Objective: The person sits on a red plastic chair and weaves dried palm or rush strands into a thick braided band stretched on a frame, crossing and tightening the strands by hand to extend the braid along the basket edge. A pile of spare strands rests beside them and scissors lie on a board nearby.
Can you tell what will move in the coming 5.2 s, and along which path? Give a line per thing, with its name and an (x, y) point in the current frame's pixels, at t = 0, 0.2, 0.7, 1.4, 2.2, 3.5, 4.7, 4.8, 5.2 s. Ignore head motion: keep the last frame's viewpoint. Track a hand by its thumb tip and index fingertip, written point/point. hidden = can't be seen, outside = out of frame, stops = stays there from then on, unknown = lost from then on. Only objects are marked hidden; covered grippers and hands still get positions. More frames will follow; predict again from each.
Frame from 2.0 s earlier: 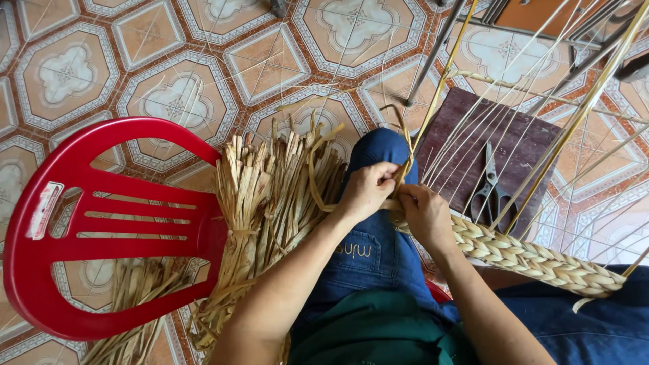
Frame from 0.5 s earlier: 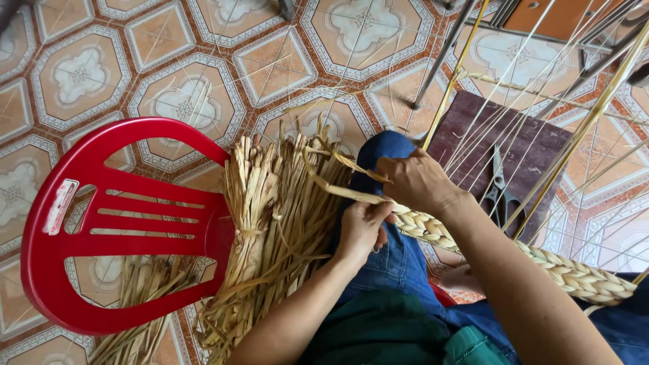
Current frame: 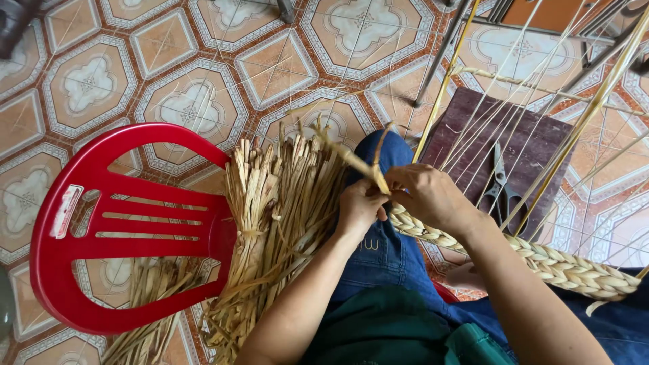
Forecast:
dried rush weaving strand: (355, 162) (375, 160) (455, 156) (500, 257) (440, 309) (474, 312) (542, 145) (509, 191) (499, 234)
thin dried rush strand: (378, 152) (397, 160) (387, 160) (403, 142) (441, 154) (448, 211) hidden hidden hidden
left hand: (389, 192)/(389, 190) (390, 194)/(390, 189) (407, 198)/(410, 197) (405, 178)/(400, 167) (407, 193)/(413, 190) (418, 186)/(421, 187) (427, 192)/(429, 187) (431, 196)/(432, 192) (438, 194)/(437, 195)
right hand: (391, 194)/(386, 181) (412, 189)/(408, 176) (428, 185)/(430, 174) (480, 258)/(476, 247) (443, 205)/(433, 195) (445, 214)/(459, 209) (485, 204)/(474, 199) (470, 208)/(457, 201) (476, 226)/(490, 227)

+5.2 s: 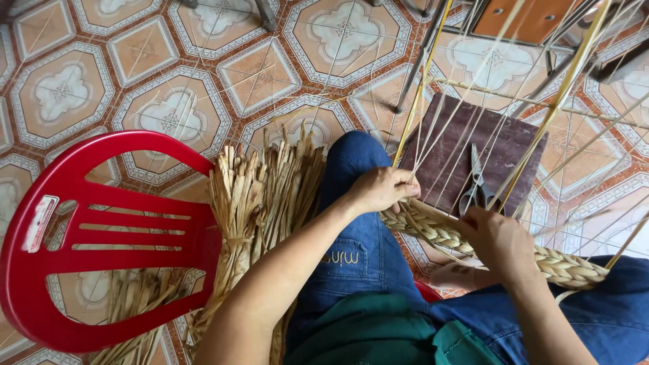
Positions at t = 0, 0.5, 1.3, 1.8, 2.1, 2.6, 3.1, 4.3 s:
dried rush weaving strand: (477, 231) (517, 254) (476, 257) (471, 281) stops
thin dried rush strand: hidden hidden (471, 183) (461, 222) (471, 227) stops
long dried rush strand: hidden hidden hidden hidden hidden hidden (281, 189) (620, 248)
left hand: (418, 194)/(417, 195) (417, 186)/(415, 174) (419, 198)/(422, 192) (432, 198)/(435, 200) (380, 166)/(387, 156) (291, 192)/(285, 189) (281, 156)/(283, 152) (425, 199)/(423, 195)
right hand: (455, 223)/(468, 224) (411, 226)/(426, 218) (460, 189)/(456, 186) (455, 219)/(463, 217) (477, 256)/(485, 240) (576, 318)/(568, 306) unknown

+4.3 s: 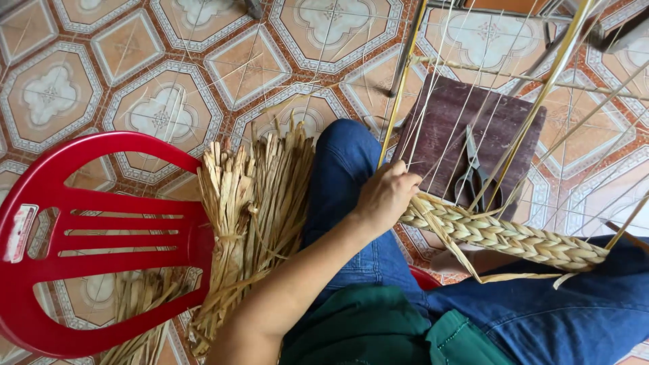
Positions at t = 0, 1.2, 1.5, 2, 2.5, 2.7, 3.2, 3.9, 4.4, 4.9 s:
basket frame with braided band: (497, 233) (489, 234) (491, 234) (490, 231) (487, 230) stops
long dried rush strand: (621, 233) (543, 239) (545, 228) (532, 277) (538, 279) (538, 283) (543, 201) (544, 225) (543, 225) (549, 233)
left hand: (419, 190)/(417, 186) (425, 201)/(426, 195) (421, 191)/(417, 189) (423, 190)/(427, 190) (423, 184)/(421, 177) (432, 187)/(434, 174) (435, 196)/(430, 192) (440, 202)/(447, 200) (445, 189)/(440, 174) (460, 212)/(457, 207)
right hand: (574, 269)/(571, 259) (446, 229)/(452, 208) (445, 195)/(446, 188) (459, 198)/(451, 190) (448, 232)/(462, 220) (449, 231)/(457, 224) (455, 199)/(458, 202) (490, 214)/(496, 196) (445, 236)/(458, 219) (485, 208)/(489, 198)

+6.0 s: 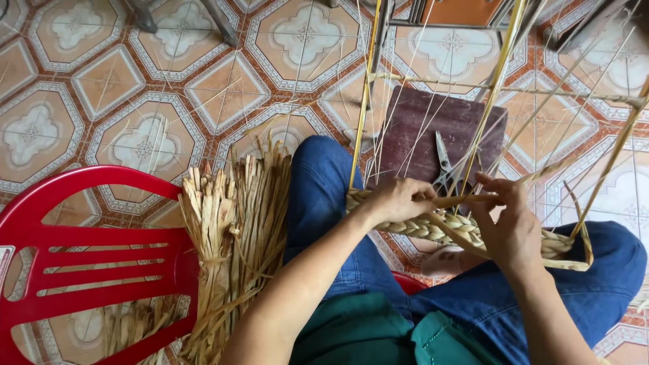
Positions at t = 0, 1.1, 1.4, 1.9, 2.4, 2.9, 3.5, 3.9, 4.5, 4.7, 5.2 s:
long dried rush strand: (522, 261) (536, 160) (529, 173) (531, 216) (542, 220) (562, 227) (458, 342) (483, 337) (485, 333) (493, 341) (534, 238)
left hand: (433, 203)/(433, 202) (440, 200)/(431, 203) (429, 197)/(433, 194) (441, 202)/(447, 200) (444, 191)/(436, 179) (459, 218)/(461, 216) (453, 207)/(445, 200) (444, 201)/(438, 200) (448, 211)/(454, 213) (446, 208)/(452, 203) (460, 214)/(467, 211)
right hand: (469, 201)/(481, 182) (461, 205)/(461, 194) (467, 180)/(465, 178) (487, 209)/(489, 198) (447, 241)/(470, 231) (484, 219)/(478, 205) (474, 267)/(469, 264) (456, 198)/(464, 193) (478, 214)/(478, 202) (507, 229)/(499, 224) (532, 245)/(530, 231)

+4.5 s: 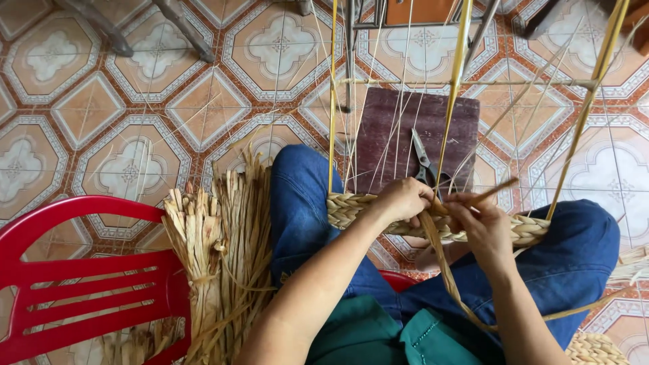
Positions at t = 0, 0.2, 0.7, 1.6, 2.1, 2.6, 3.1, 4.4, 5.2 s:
long dried rush strand: (477, 322) (484, 329) (511, 224) (530, 200) (527, 215) (548, 214) (543, 235) (518, 211) (559, 216)
left hand: (430, 205)/(437, 207) (427, 203)/(433, 198) (441, 207)/(448, 204) (443, 198)/(446, 206) (446, 191)/(449, 190) (456, 207)/(450, 208) (455, 201)/(457, 200) (475, 216)/(466, 214) (458, 205)/(462, 208)
right hand: (458, 206)/(457, 193) (487, 217)/(480, 213) (507, 231)/(505, 218) (510, 200)/(497, 198) (477, 227)/(491, 220) (478, 213)/(477, 204) (473, 210)/(470, 204) (568, 214)/(567, 206) (519, 213)/(515, 198)

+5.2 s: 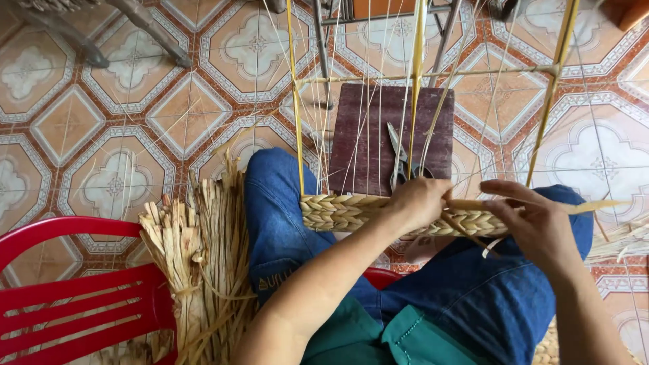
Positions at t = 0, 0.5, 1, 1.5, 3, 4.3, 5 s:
basket frame with braided band: (414, 217) (412, 219) (414, 219) (413, 218) hidden (399, 218) (402, 210)
long dried rush strand: (532, 207) (545, 247) (573, 243) (483, 222) (495, 232) (529, 268) (518, 259)
pale dried rush strand: hidden hidden hidden hidden (216, 224) hidden (559, 244)
left hand: (437, 202)/(441, 204) (433, 192)/(433, 187) (462, 206)/(461, 203) (451, 200)/(455, 204) (211, 215)/(215, 212) (437, 217)/(435, 211) (446, 208)/(445, 203)
right hand: (494, 207)/(490, 191) (476, 224)/(486, 215) (499, 191)/(494, 182) (471, 210)/(474, 198) unknown

